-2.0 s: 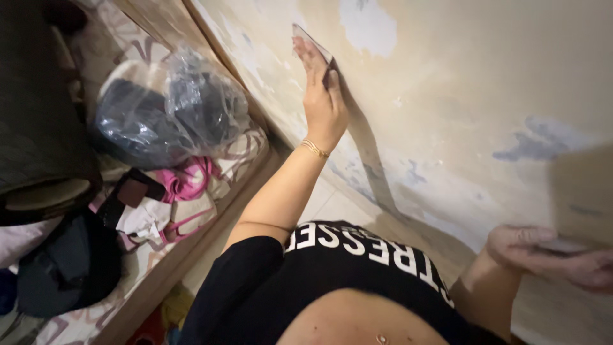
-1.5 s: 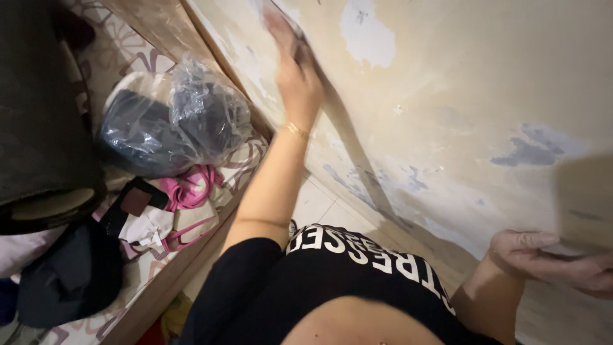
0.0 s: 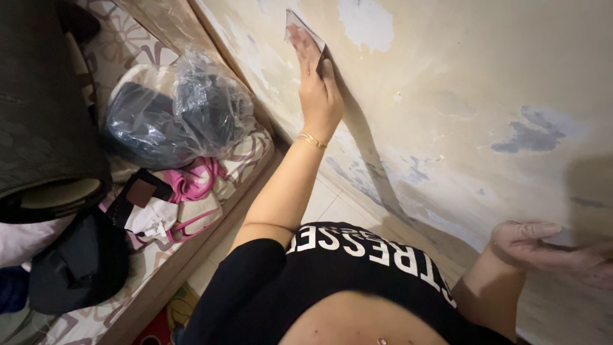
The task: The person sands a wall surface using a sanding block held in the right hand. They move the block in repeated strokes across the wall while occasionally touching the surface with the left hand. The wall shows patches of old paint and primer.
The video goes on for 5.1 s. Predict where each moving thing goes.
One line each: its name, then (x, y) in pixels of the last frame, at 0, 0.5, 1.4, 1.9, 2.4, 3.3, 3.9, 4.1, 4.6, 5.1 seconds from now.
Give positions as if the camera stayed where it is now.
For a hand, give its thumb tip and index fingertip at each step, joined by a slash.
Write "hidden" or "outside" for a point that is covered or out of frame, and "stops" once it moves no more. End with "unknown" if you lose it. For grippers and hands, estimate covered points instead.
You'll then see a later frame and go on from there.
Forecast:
folded sandpaper sheet: (306, 38) (309, 44) (315, 53) (366, 118) (381, 189) (474, 157) (460, 162) (430, 131) (471, 164) (424, 121)
right hand: (555, 227)/(609, 243) (558, 228)/outside (560, 232)/outside (494, 237)/(536, 231) (390, 197)/(409, 176) (453, 166)/(452, 140) (437, 166)/(433, 148) (417, 144)/(414, 124) (443, 167)/(450, 153) (413, 139)/(408, 113)

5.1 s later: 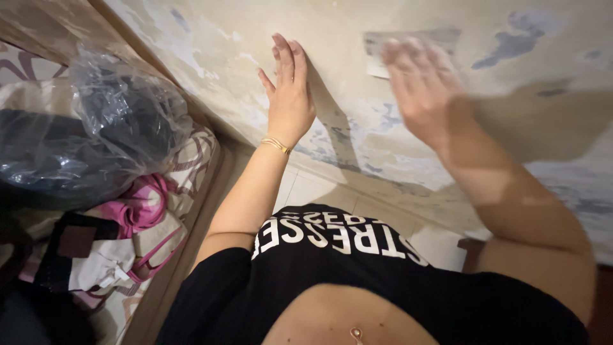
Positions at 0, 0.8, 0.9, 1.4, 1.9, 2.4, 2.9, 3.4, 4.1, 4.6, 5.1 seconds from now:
folded sandpaper sheet: (412, 54) (441, 76) (447, 73) (432, 60) (384, 36) (399, 32) (438, 72) (434, 76) (429, 63) (384, 12) (408, 40)
right hand: (404, 75)/(395, 50) (426, 90)/(421, 69) (426, 90)/(421, 69) (417, 79)/(409, 59) (382, 62)/(371, 29) (393, 62)/(383, 28) (422, 91)/(416, 64) (425, 100)/(417, 71) (420, 90)/(414, 57) (381, 55)/(374, 14) (400, 73)/(395, 38)

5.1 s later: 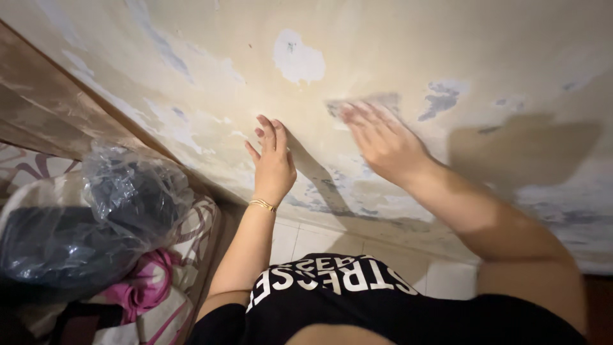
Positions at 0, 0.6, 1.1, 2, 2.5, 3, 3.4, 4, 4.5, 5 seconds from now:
folded sandpaper sheet: (363, 109) (394, 123) (405, 125) (367, 100) (408, 117) (375, 102) (381, 102) (384, 108) (436, 117) (404, 97)
right hand: (363, 134)/(352, 110) (384, 137)/(374, 118) (395, 140)/(387, 118) (366, 122)/(352, 99) (393, 130)/(388, 114) (372, 126)/(360, 103) (373, 124)/(363, 105) (379, 128)/(368, 109) (421, 132)/(410, 117) (401, 120)/(387, 99)

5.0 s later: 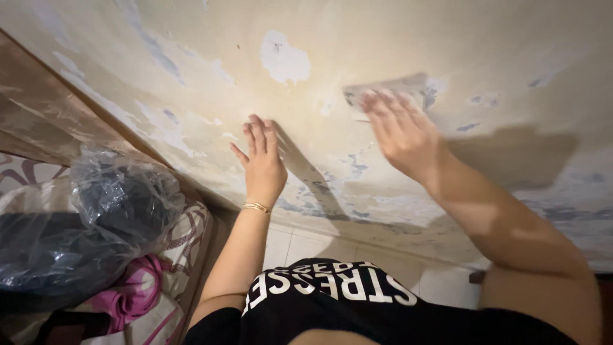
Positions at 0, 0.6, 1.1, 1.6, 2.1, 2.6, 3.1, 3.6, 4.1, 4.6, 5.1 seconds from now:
folded sandpaper sheet: (386, 96) (357, 81) (346, 95) (382, 135) (354, 116) (319, 97) (356, 127) (374, 136) (322, 125) (353, 181) (380, 190)
left hand: (276, 154)/(270, 120) (294, 150)/(301, 116) (273, 151)/(277, 121) (270, 155)/(274, 122) (268, 156)/(274, 122) (265, 156)/(274, 120) (266, 158)/(275, 123) (265, 156)/(274, 120) (266, 155)/(273, 121) (341, 186)/(336, 173) (364, 193)/(359, 194)
right hand: (384, 117)/(370, 98) (361, 110)/(349, 88) (350, 122)/(338, 100) (371, 145)/(364, 129) (350, 137)/(341, 118) (322, 123)/(312, 98) (352, 141)/(344, 124) (364, 146)/(358, 131) (326, 146)/(313, 125) (368, 187)/(369, 165) (391, 205)/(386, 195)

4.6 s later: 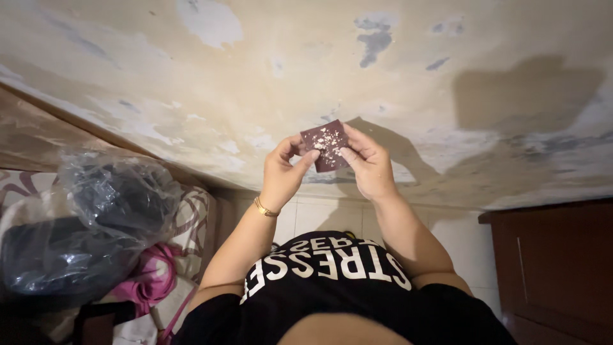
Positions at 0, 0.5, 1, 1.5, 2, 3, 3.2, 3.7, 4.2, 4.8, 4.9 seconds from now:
folded sandpaper sheet: (327, 146) (357, 151) (421, 86) (381, 84) (370, 80) (346, 74) (337, 122) (331, 101) (329, 90) (325, 120) (326, 123)
left hand: (314, 153)/(308, 140) (340, 156)/(335, 159) (277, 138)/(268, 113) (272, 154)/(266, 131) (282, 158)/(278, 135) (278, 145)/(262, 114) (274, 147)/(261, 111) stops
right hand: (343, 150)/(342, 125) (371, 165)/(365, 155) (394, 114)/(404, 89) (376, 110)/(368, 93) (370, 100)/(362, 83) (372, 83)/(357, 68) (350, 125)/(329, 108) (347, 116)/(333, 95) (351, 112)/(335, 94) (339, 126)/(319, 108) (339, 128)/(320, 111)

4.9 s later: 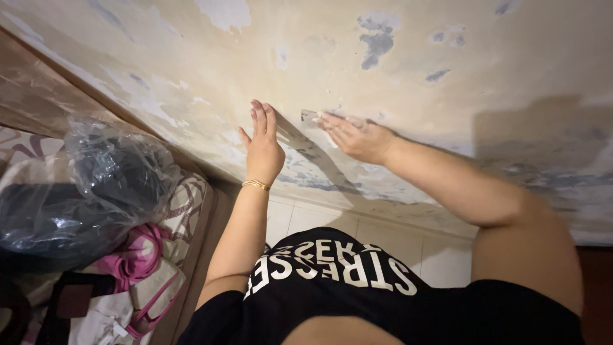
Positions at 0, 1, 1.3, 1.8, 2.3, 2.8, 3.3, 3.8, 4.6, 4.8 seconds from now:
folded sandpaper sheet: (323, 124) (333, 91) (348, 63) (338, 79) (333, 99) (335, 114) (333, 124) (325, 121) (343, 47) (327, 77)
right hand: (335, 131)/(318, 111) (354, 113)/(341, 89) (372, 94)/(363, 62) (361, 101)/(348, 77) (355, 108)/(344, 92) (348, 126)/(336, 104) (344, 136)/(331, 117) (336, 130)/(322, 108) (367, 75)/(359, 48) (344, 106)/(337, 78)

